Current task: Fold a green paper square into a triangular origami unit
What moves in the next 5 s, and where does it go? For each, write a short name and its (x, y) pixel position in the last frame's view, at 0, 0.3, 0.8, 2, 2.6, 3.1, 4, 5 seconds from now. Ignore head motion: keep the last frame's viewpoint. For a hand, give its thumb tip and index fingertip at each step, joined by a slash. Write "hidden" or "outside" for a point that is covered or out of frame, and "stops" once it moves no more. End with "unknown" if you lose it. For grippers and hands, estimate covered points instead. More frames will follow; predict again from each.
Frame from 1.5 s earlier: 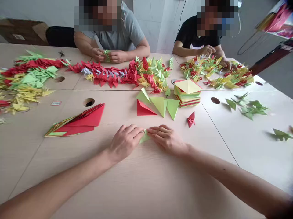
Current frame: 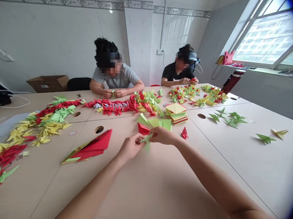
light green origami paper: (147, 141) (148, 137) (141, 130) (139, 130) (139, 129) (146, 134) (139, 129) (142, 134)
left hand: (148, 142)/(146, 141) (146, 137)/(146, 139) (139, 133)/(140, 134) (136, 132)/(139, 135) (135, 132)/(138, 134) (139, 139)/(143, 131) (140, 135)/(140, 134) (143, 138)/(144, 138)
right hand: (150, 141)/(153, 141) (147, 133)/(151, 134) (142, 136)/(145, 139) (140, 131)/(142, 133) (143, 127)/(143, 133) (146, 137)/(146, 137) (143, 128)/(146, 131) (145, 128)/(142, 127)

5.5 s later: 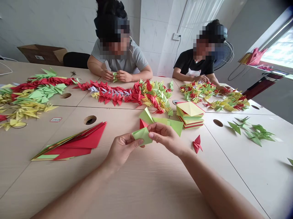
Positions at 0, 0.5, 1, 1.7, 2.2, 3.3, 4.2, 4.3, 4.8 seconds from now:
light green origami paper: (142, 136) (141, 135) (143, 136) (150, 144) (151, 141) (132, 123) (147, 135) (148, 136) (153, 142)
left hand: (143, 140)/(143, 140) (142, 140)/(143, 142) (144, 140)/(139, 126) (149, 147)/(145, 131) (147, 146)/(145, 150) (131, 131)/(132, 135) (143, 140)/(142, 146) (144, 142)/(143, 147) (148, 146)/(146, 151)
right hand: (149, 135)/(147, 133) (143, 140)/(146, 143) (147, 142)/(149, 139) (144, 143)/(145, 147) (145, 139)/(150, 143) (156, 128)/(159, 133) (153, 127)/(155, 136) (155, 124)/(154, 131) (157, 126)/(157, 130)

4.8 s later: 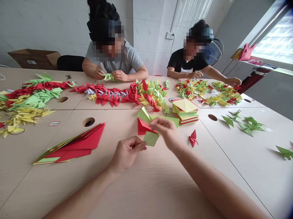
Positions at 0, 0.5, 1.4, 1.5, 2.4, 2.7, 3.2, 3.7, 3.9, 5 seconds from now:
light green origami paper: (151, 139) (134, 125) (139, 130) (138, 129) (139, 130) (141, 131) (137, 131) (136, 132) (134, 130) (134, 130)
left hand: (145, 142)/(144, 148) (133, 132)/(134, 134) (135, 132)/(128, 131) (132, 131)/(127, 131) (135, 134)/(133, 134) (137, 135)/(135, 135) (136, 135)/(136, 134) (134, 133)/(133, 132) (132, 131)/(131, 129) (131, 131)/(130, 131)
right hand: (153, 123)/(153, 127) (142, 135)/(139, 120) (140, 135)/(136, 136) (138, 139)/(135, 136) (141, 135)/(141, 136) (140, 134)/(141, 134) (139, 136)/(141, 138) (139, 136)/(145, 140) (140, 138)/(143, 132) (141, 137)/(146, 136)

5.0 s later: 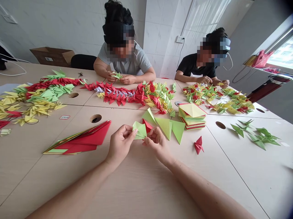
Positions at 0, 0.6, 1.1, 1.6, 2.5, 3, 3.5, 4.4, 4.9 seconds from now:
light green origami paper: (140, 130) (143, 135) (142, 133) (144, 138) (145, 147) (145, 149) (145, 146) (142, 141) (140, 140)
left hand: (137, 132)/(136, 131) (142, 135)/(139, 135) (140, 132)/(139, 128) (143, 135)/(145, 134) (145, 142)/(148, 141) (147, 144)/(151, 142) (146, 141)/(150, 140) (143, 137)/(143, 133) (142, 134)/(144, 135)
right hand: (146, 138)/(151, 138) (142, 138)/(139, 140) (141, 140)/(138, 138) (151, 131)/(148, 134) (149, 134)/(148, 129) (147, 137)/(146, 140) (147, 137)/(146, 133) (150, 137)/(152, 140) (146, 139)/(149, 138)

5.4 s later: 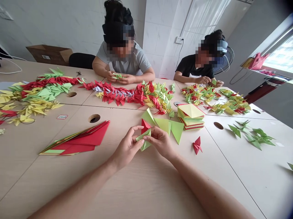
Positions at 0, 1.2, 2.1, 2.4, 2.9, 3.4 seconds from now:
light green origami paper: (145, 141) (147, 137) (144, 154) (144, 155) (145, 140) (144, 140)
left hand: (146, 140)/(145, 129) (151, 148)/(146, 130) (140, 136)/(141, 141) (145, 139)/(143, 144) (143, 136)/(143, 134) (144, 137)/(142, 134)
right hand: (145, 138)/(147, 137) (149, 132)/(152, 134) (142, 153)/(145, 150) (141, 153)/(144, 151) (147, 134)/(149, 134) (145, 136)/(148, 133)

